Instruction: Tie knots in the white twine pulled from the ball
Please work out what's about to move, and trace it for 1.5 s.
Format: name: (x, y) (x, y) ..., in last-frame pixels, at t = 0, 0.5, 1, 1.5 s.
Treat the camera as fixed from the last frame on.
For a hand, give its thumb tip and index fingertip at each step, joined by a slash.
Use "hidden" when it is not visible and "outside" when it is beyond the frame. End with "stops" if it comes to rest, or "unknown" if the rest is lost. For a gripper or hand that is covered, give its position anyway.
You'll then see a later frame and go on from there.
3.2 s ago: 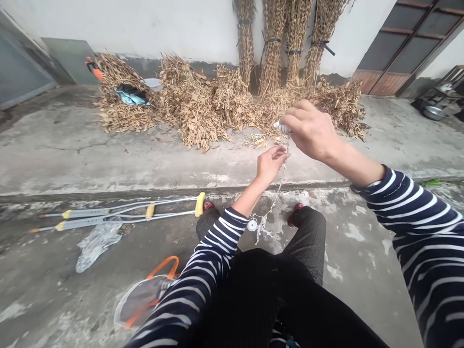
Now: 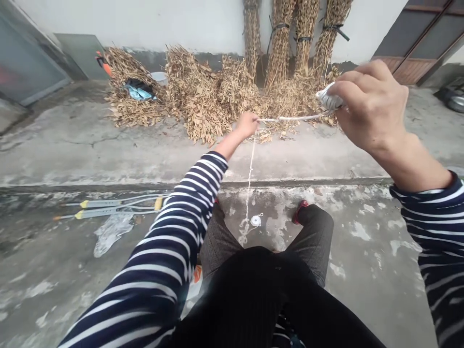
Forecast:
white twine bundle with trailing strand: (330, 98) (336, 99) (308, 124) (297, 138)
left hand: (259, 123)/(263, 128) (255, 189)/(254, 193) (283, 160)/(283, 155) (292, 160)/(289, 169)
right hand: (344, 99)/(329, 97) (347, 102)/(333, 96) (315, 122)/(305, 123) (308, 142)/(293, 137)

